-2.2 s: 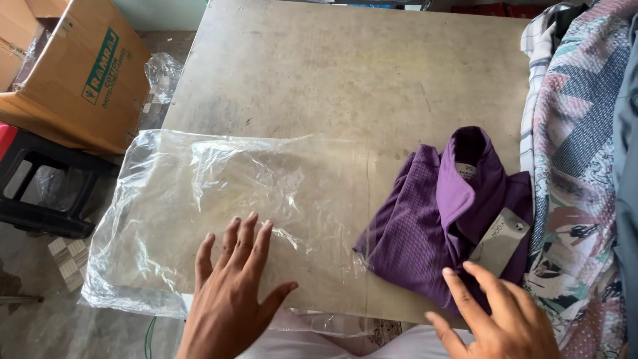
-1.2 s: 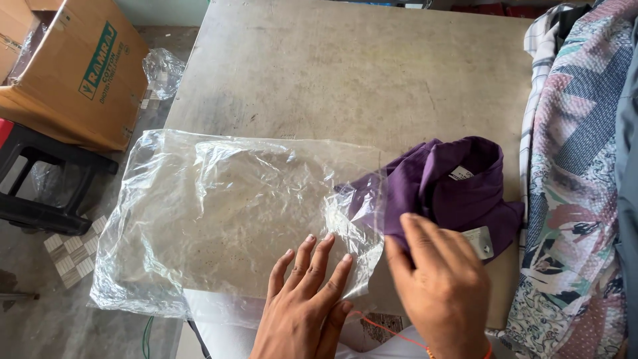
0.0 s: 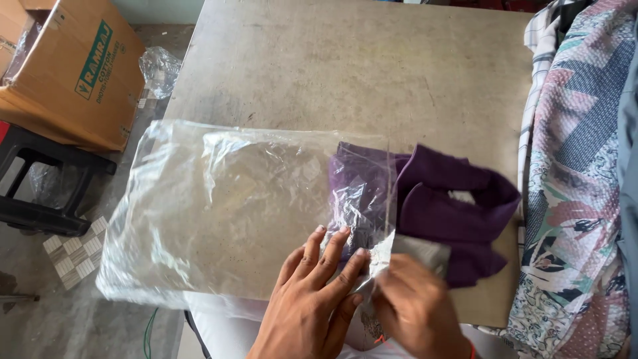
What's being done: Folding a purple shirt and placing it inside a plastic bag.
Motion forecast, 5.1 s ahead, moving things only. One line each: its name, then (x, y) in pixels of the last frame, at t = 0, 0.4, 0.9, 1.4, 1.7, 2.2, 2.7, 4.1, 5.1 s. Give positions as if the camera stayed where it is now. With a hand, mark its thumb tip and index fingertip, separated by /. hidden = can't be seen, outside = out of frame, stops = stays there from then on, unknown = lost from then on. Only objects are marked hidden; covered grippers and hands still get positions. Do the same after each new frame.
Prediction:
purple collared shirt: (419, 214) (417, 218) (415, 217) (425, 219) (451, 224) (449, 233) (421, 223) (402, 206) (389, 200)
clear plastic bag: (251, 217) (252, 209) (246, 213) (259, 193) (299, 167) (304, 146) (305, 154) (305, 170) (304, 164)
left hand: (360, 295)/(363, 253) (368, 301)/(361, 251) (387, 290)/(363, 224) (398, 266)/(382, 208) (415, 252)/(410, 193) (412, 216)/(412, 152) (423, 220)/(420, 152) (349, 317)/(324, 228) (357, 312)/(334, 221)
right hand: (371, 291)/(374, 272) (431, 199)/(466, 138) (423, 241)/(422, 219) (432, 161)/(420, 143) (451, 189)/(447, 148) (458, 217)/(466, 193) (434, 190)/(432, 183) (441, 173)/(431, 150) (392, 210)/(396, 158)

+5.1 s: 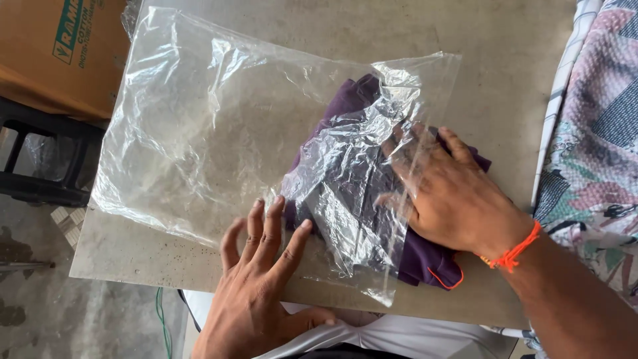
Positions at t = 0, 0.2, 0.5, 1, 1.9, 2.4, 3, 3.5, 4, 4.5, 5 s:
purple collared shirt: (384, 184) (387, 181) (381, 182) (372, 202) (353, 215) (354, 208) (378, 183) (407, 189) (422, 172) stops
clear plastic bag: (271, 155) (274, 154) (261, 159) (237, 154) (250, 169) (283, 167) (292, 157) (308, 201) (334, 222) (350, 244) (366, 256)
left hand: (336, 323)/(308, 221) (343, 306)/(314, 197) (352, 165)/(333, 89) (383, 177)/(375, 121) (381, 100)/(376, 95) (381, 103)/(382, 57) (318, 332)/(336, 237) unknown
right hand: (382, 202)/(388, 138) (383, 200)/(384, 132) (385, 200)/(377, 143) (385, 213)/(378, 162) (408, 201)/(420, 169) (410, 180)/(419, 152) (424, 166)/(431, 146) (449, 147)/(453, 109) (625, 298)/outside (486, 256)/(543, 213) (508, 208)/(549, 168)

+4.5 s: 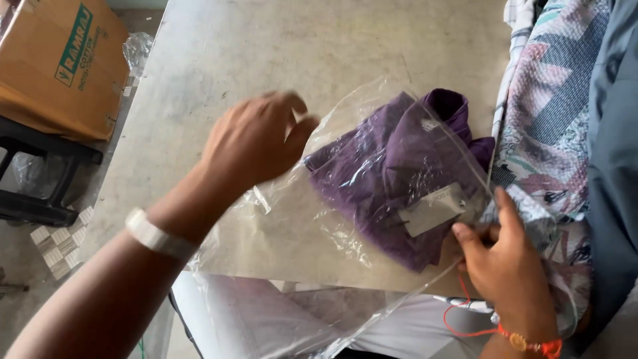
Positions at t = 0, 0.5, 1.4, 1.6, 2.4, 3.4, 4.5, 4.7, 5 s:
purple collared shirt: (401, 175) (403, 176) (404, 127) (435, 105) (353, 149) (357, 172) (366, 172) (363, 176) (365, 178)
clear plastic bag: (344, 229) (357, 242) (376, 196) (394, 152) (350, 110) (352, 137) (365, 142) (362, 147) (358, 145)
left hand: (314, 118)/(299, 119) (345, 155)/(338, 157) (311, 103)/(330, 81) (280, 88)/(281, 48) unknown
right hand: (458, 227)/(499, 194) (472, 187)/(500, 155) (517, 137)/(534, 121) (594, 167)/(567, 168) (503, 87)/(526, 80) (357, 232)/(364, 183) (376, 210)/(381, 114) (376, 216)/(380, 123) (414, 120)/(452, 94)

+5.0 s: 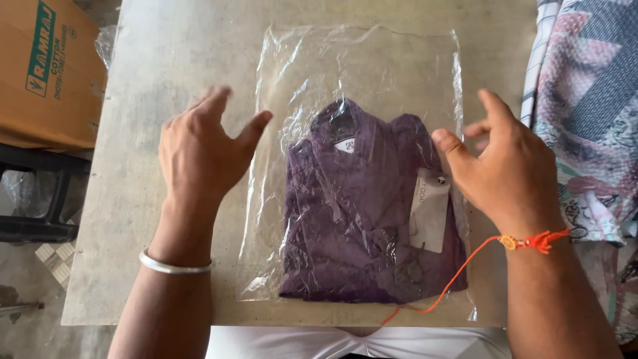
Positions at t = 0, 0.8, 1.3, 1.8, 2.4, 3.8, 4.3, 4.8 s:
purple collared shirt: (371, 211) (371, 223) (365, 211) (350, 171) (348, 180) (342, 174) stops
clear plastic bag: (359, 172) (361, 179) (363, 152) (343, 123) (340, 132) (334, 125) (329, 123) (327, 126)
left hand: (275, 124)/(236, 89) (295, 165)/(265, 174) (268, 133)/(270, 139) (280, 129)/(273, 109) (290, 154)/(270, 105) unknown
right hand: (427, 144)/(472, 99) (421, 156)/(467, 120) (434, 154)/(469, 98) (418, 159)/(446, 107) (402, 171)/(437, 102) (397, 168)/(439, 94) (393, 168)/(434, 94) (391, 169)/(431, 94)

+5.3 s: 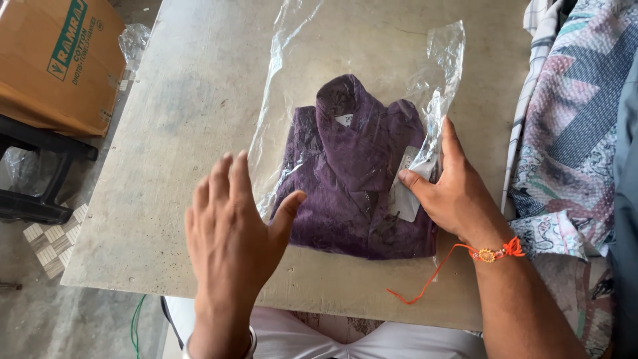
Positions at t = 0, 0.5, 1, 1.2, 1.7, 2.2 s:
purple collared shirt: (355, 177) (365, 174) (361, 174) (356, 177) (383, 215) (394, 253)
clear plastic bag: (351, 130) (364, 122) (353, 117) (342, 134) (322, 189) (329, 225)
left hand: (298, 193)/(241, 161) (307, 222)/(250, 166) (286, 204)/(230, 163) (301, 225)/(266, 190) (371, 327)/(372, 294) (277, 283)/(255, 254)
right hand: (405, 175)/(451, 115) (420, 170)/(455, 108) (451, 153)/(511, 100) (469, 174)/(487, 140) (453, 264)/(463, 248) (447, 305)/(474, 285)

